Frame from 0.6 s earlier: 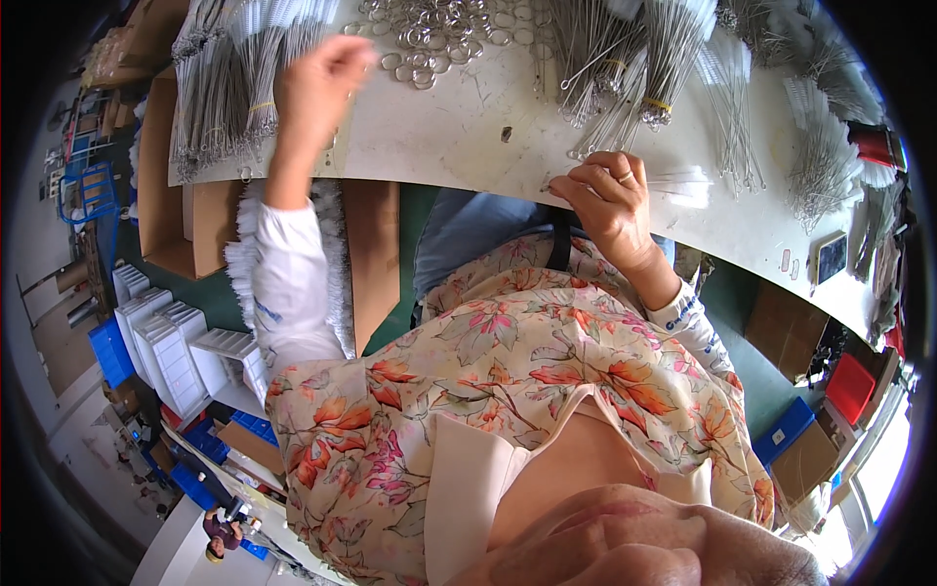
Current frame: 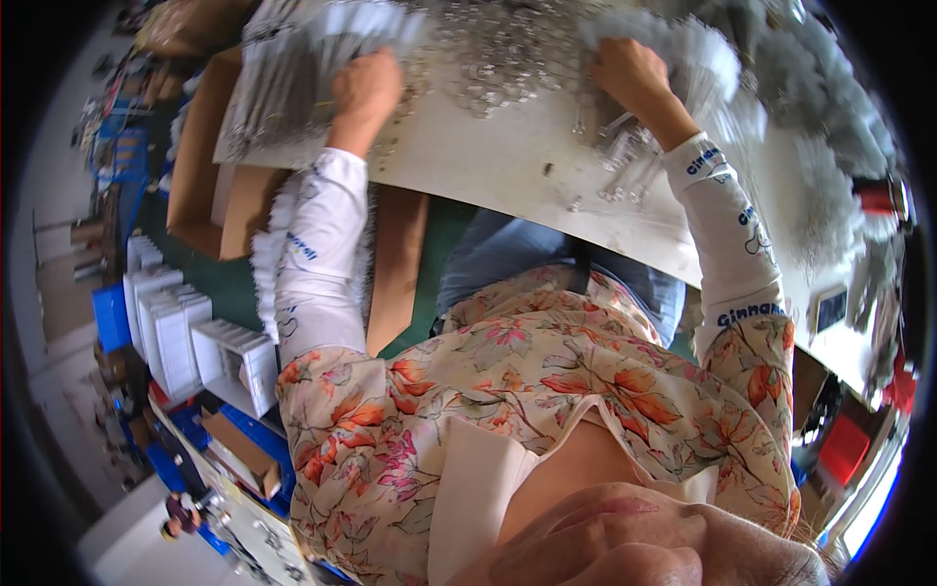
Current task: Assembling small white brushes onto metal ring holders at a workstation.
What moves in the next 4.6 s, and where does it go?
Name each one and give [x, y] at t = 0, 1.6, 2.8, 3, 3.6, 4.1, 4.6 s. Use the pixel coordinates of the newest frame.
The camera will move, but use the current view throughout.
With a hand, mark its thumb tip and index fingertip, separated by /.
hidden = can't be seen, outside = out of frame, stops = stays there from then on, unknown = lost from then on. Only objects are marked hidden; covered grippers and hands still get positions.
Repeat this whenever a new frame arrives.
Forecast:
metal ring with thin white brushes: hidden [640, 222] [640, 222] [640, 222] [640, 222] [631, 201] [581, 220]
bunch of white wire brushes: hidden [268, 12] [642, 244] [666, 251] [644, 278] [711, 268] [684, 266]
left hand: [386, 63]/[379, 63] [263, 50]/[277, 45] [680, 190]/[696, 175] [680, 224]/[707, 213] [633, 281]/[646, 260] [574, 203]/[561, 200] [586, 210]/[607, 200]
right hand: [592, 62]/[602, 56] [854, 169]/[847, 166] [734, 160]/[707, 141] [748, 168]/[726, 155] [647, 278]/[640, 283] [635, 259]/[634, 256] [607, 259]/[605, 249]

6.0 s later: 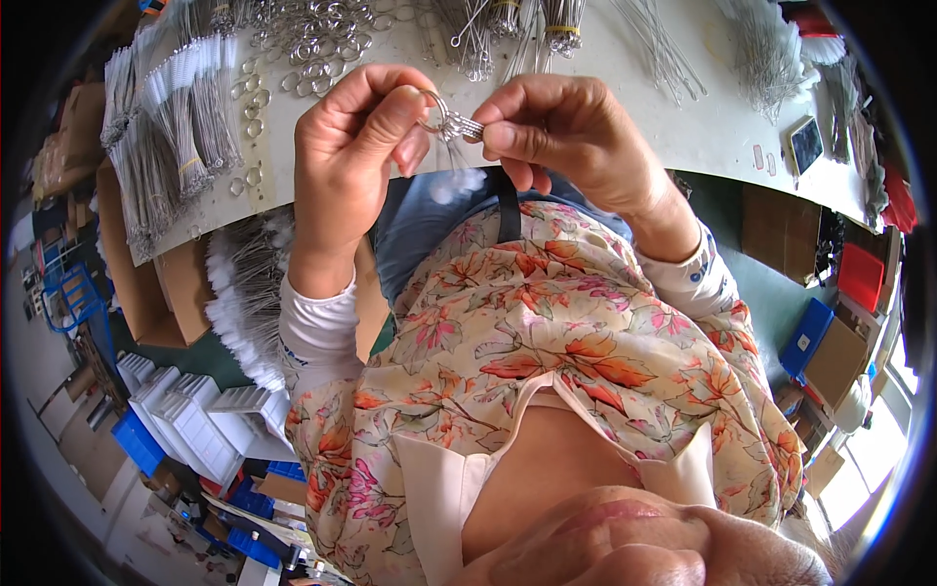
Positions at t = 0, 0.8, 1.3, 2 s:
metal ring with thin white brushes: [451, 149] [372, 176] [278, 270] hidden
bunch of white wire brushes: [480, 135] [401, 149] [263, 284] hidden
left hand: [409, 96]/[430, 94] [314, 125]/[341, 122] [356, 215]/[347, 215] [382, 238]/[383, 201]
right hand: [491, 135]/[475, 136] [407, 147]/[398, 143] [428, 209]/[423, 208] [443, 219]/[440, 218]

